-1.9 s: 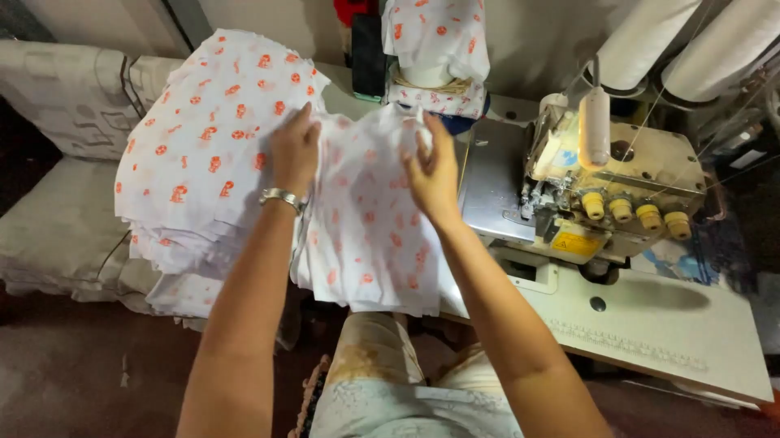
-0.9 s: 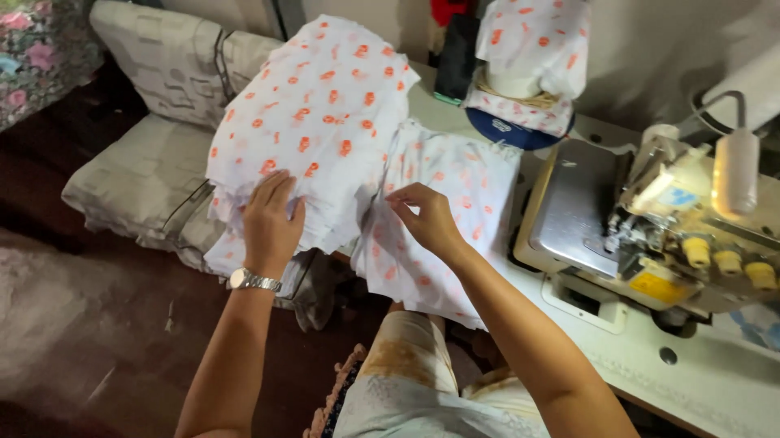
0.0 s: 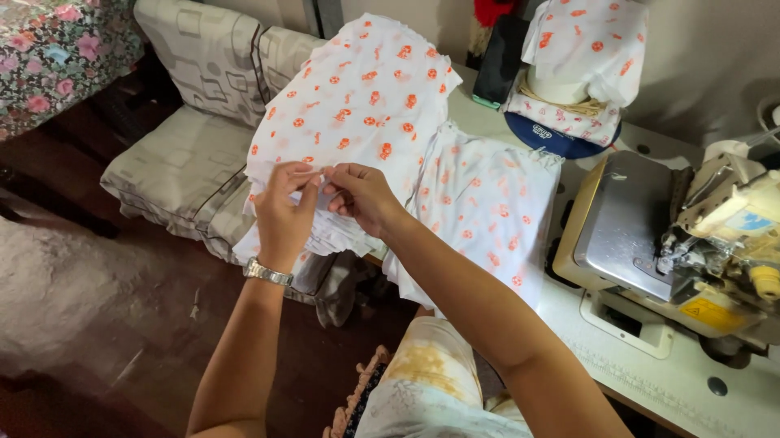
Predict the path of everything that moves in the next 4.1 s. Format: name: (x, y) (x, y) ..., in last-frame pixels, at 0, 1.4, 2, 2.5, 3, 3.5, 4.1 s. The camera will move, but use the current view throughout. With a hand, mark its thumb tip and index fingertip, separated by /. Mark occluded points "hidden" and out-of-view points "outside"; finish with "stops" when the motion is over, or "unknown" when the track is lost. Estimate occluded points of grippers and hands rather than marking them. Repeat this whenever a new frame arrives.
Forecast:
white cloth piece with orange print: (353, 109) (332, 92) (330, 66) (329, 43) (347, 94) stops
left hand: (316, 181)/(309, 170) (248, 86)/(257, 89) unknown
right hand: (331, 170)/(327, 177) (368, 191)/(347, 175) (373, 211)/(348, 186) (380, 221)/(359, 193) (389, 222)/(375, 203) (392, 188)/(387, 171) (365, 167)/(363, 164)

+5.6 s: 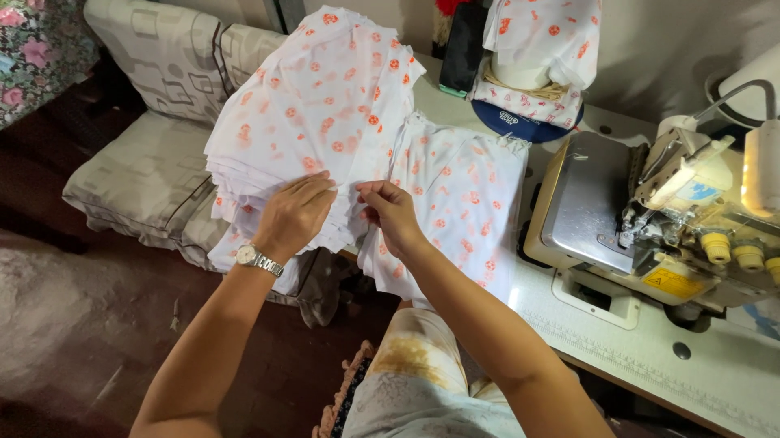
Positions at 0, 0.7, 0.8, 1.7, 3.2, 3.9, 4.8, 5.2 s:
white cloth piece with orange print: (314, 107) (320, 97) (318, 97) (325, 87) (333, 100) (469, 84) (728, 335) (657, 351)
left hand: (331, 193)/(332, 195) (326, 175)/(326, 173) (324, 172)/(326, 170) (316, 144)/(319, 116) (243, 72)/(238, 83) outside outside outside
right hand: (363, 192)/(358, 189) (336, 175)/(337, 159) (333, 167)/(334, 161) (335, 138)/(335, 137) (399, 267)/(398, 277) (556, 295)/(557, 273) (653, 306)/(670, 293) (654, 315)/(650, 316)

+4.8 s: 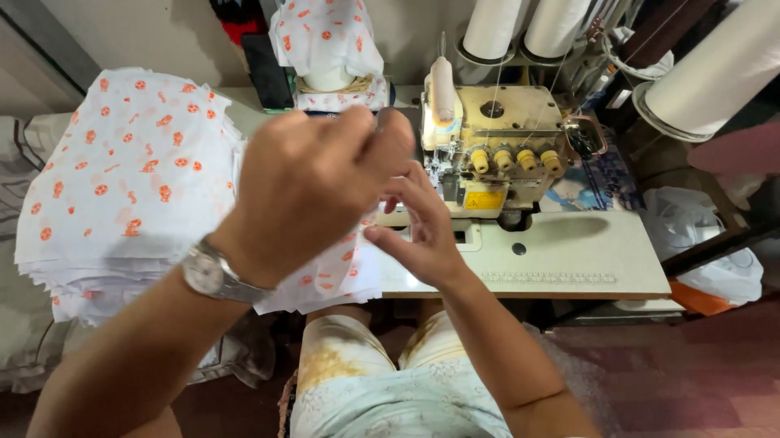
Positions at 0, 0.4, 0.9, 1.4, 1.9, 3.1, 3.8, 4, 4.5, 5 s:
white cloth piece with orange print: (372, 219) (372, 253) (344, 212) (349, 218) (340, 261) (344, 230) (332, 234) (335, 234) (353, 241) (366, 247)
left hand: (400, 126)/(393, 126) (373, 131)/(391, 132) (344, 100)/(349, 106) (315, 106)/(319, 109) (271, 195)/(277, 194) (265, 139)/(272, 132) (226, 138)/(233, 139) (230, 142)/(235, 144) (225, 171)/(231, 173) (205, 220)/(213, 224)
right hand: (366, 222)/(379, 208) (383, 229)/(390, 231) (391, 247)/(390, 240) (406, 240)/(409, 237) (408, 284)/(405, 281) (424, 258)/(422, 255) (430, 261)/(431, 254) (436, 257)/(437, 254) (472, 226)/(470, 223) (502, 229)/(506, 214)

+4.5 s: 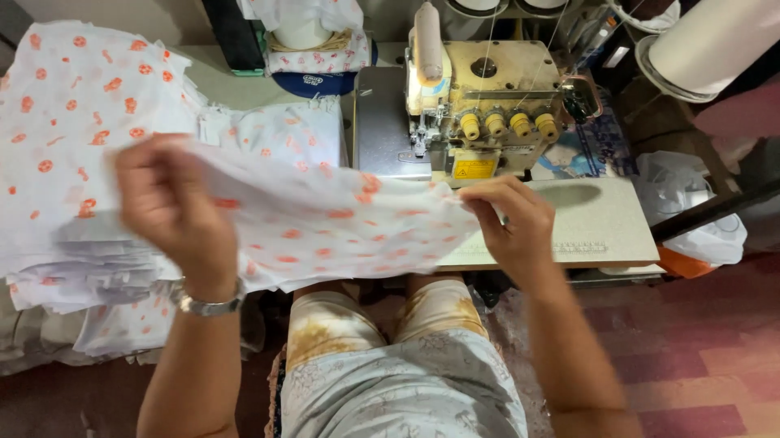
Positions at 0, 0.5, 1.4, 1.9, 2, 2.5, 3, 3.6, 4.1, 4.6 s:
white cloth piece with orange print: (331, 221) (346, 227) (352, 198) (347, 195) (347, 196) (348, 193) (353, 184) (351, 183) (278, 210) (369, 256)
left hand: (172, 145)/(181, 147) (159, 203)/(170, 206) (243, 116)/(249, 121) (227, 109)/(238, 120) (226, 109)/(238, 119) (229, 110)/(239, 116) (222, 104)/(233, 109) (222, 103)/(232, 106) (95, 153)/(117, 145) (385, 136)/(388, 141)
right hand: (463, 200)/(461, 197) (496, 204)/(500, 187) (461, 162)/(460, 158) (464, 157)/(463, 153) (464, 157)/(462, 154) (467, 157)/(468, 156) (471, 148)/(471, 150) (473, 149)/(475, 151) (442, 262)/(446, 254) (435, 279)/(440, 260)

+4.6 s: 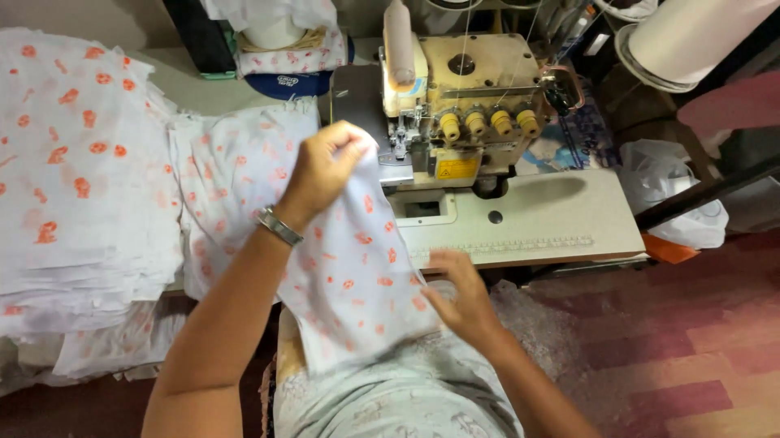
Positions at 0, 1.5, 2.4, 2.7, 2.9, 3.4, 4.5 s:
white cloth piece with orange print: (353, 268) (395, 237) (399, 238) (401, 235) (390, 241) (372, 230) (359, 213)
left hand: (364, 142)/(367, 147) (302, 249)/(301, 225) (299, 248)/(304, 240) (297, 244)/(298, 237) (278, 241)/(278, 241) (263, 169)/(256, 175) (252, 142)/(238, 149)
right hand: (424, 286)/(428, 267) (467, 161)/(482, 166) (479, 157)/(493, 164) (495, 160)/(503, 159) (507, 176)/(514, 174) (505, 163)/(509, 162) (508, 147)/(507, 150)

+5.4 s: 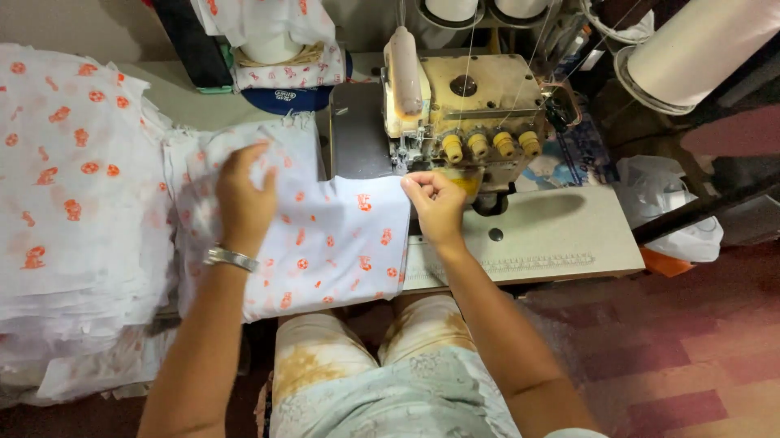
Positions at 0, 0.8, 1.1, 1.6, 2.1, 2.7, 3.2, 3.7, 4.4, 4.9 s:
white cloth piece with orange print: (331, 241) (343, 241) (342, 243) (347, 243) (353, 247) (361, 245) (363, 250) (362, 253) (363, 251) (359, 246)
left hand: (271, 171)/(269, 156) (382, 170)/(385, 167) (374, 159)/(379, 156) (375, 150)/(377, 150) (387, 183)/(378, 159) (390, 175)/(381, 148) (399, 183)/(400, 159) (395, 184)/(385, 154) (386, 171)/(381, 155) (362, 173)/(368, 163)
right hand: (406, 181)/(410, 176) (403, 211)/(422, 197) (392, 223)/(405, 215) (392, 221)/(402, 206) (401, 221)/(395, 199) (404, 230)/(410, 191) (403, 224)/(413, 188) (404, 197)/(412, 185) (393, 203)/(410, 186) (404, 198)/(406, 183)

